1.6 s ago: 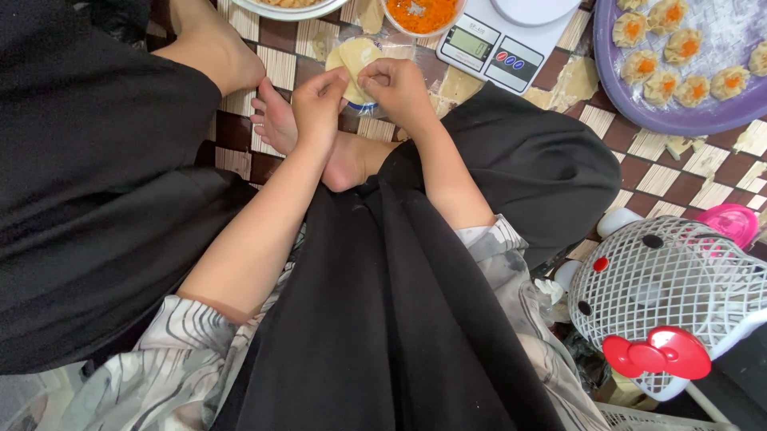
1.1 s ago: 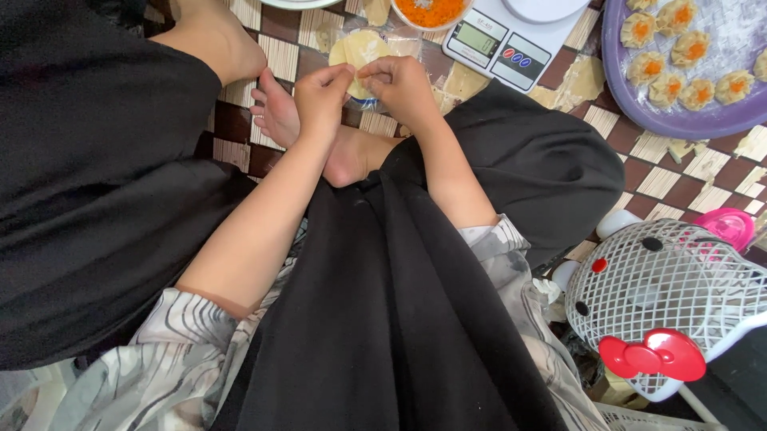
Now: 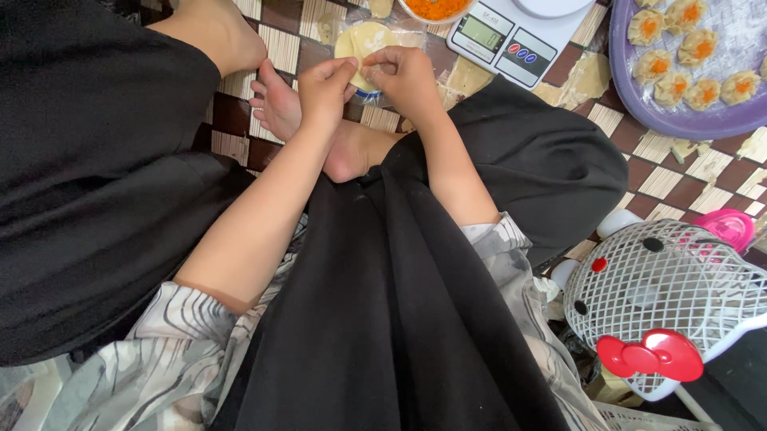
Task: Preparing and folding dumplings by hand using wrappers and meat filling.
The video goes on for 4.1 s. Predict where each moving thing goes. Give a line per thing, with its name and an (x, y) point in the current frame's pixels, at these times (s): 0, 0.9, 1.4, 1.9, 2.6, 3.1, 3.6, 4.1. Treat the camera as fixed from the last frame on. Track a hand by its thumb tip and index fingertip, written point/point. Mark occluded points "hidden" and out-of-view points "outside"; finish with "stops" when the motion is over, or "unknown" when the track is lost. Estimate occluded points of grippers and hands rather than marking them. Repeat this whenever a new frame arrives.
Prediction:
left hand: (352, 64)/(357, 62) (360, 71)/(365, 68) (360, 72)/(364, 70) (360, 67)/(361, 69) (365, 71)/(366, 73) (358, 69)/(362, 72) (372, 78)/(371, 78) (358, 67)/(360, 75)
right hand: (368, 74)/(369, 69) (372, 64)/(373, 68) (379, 62)/(379, 64) (381, 65)/(380, 66) (383, 67)/(385, 38) (395, 64)/(399, 32) (385, 62)/(397, 34) (389, 67)/(393, 34)

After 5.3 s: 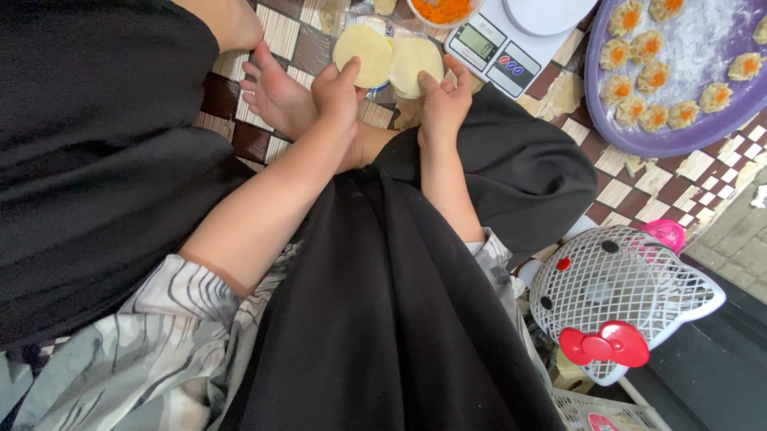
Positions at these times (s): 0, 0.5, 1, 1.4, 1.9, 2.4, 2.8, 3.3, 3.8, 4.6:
stack of round yellow dumpling wrappers: (363, 56) (362, 58) (360, 56) (361, 58) (360, 50) (357, 38) (358, 38) (358, 40) (359, 42) (361, 47)
thin bunch of round yellow dumpling wrappers: (416, 66) (417, 67) (423, 67) (449, 65) (415, 61) (381, 56) (381, 58) (381, 58) (382, 61) (387, 61)
left hand: (353, 60)/(357, 63) (352, 61)/(356, 63) (350, 60)/(354, 62) (354, 62)/(356, 62) (337, 50)/(350, 54) (356, 52)/(360, 50) (357, 56)/(361, 52) (358, 55)/(362, 54) (360, 57)/(363, 61) (351, 58)/(356, 60)
right hand: (425, 78)/(446, 56) (427, 79)/(446, 58) (434, 79)/(454, 57) (458, 69)/(490, 39) (382, 75)/(370, 55) (368, 73)/(371, 54) (371, 65)/(370, 59) (372, 69)/(371, 60) (373, 65)/(374, 63) (381, 63)/(383, 63)

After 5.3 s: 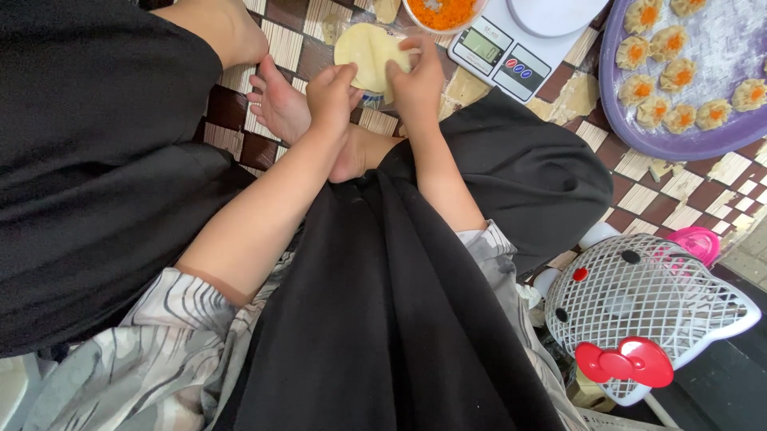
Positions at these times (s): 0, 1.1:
thin bunch of round yellow dumpling wrappers: (394, 65) (420, 77)
right hand: (394, 68)/(402, 49) (427, 82)/(451, 66)

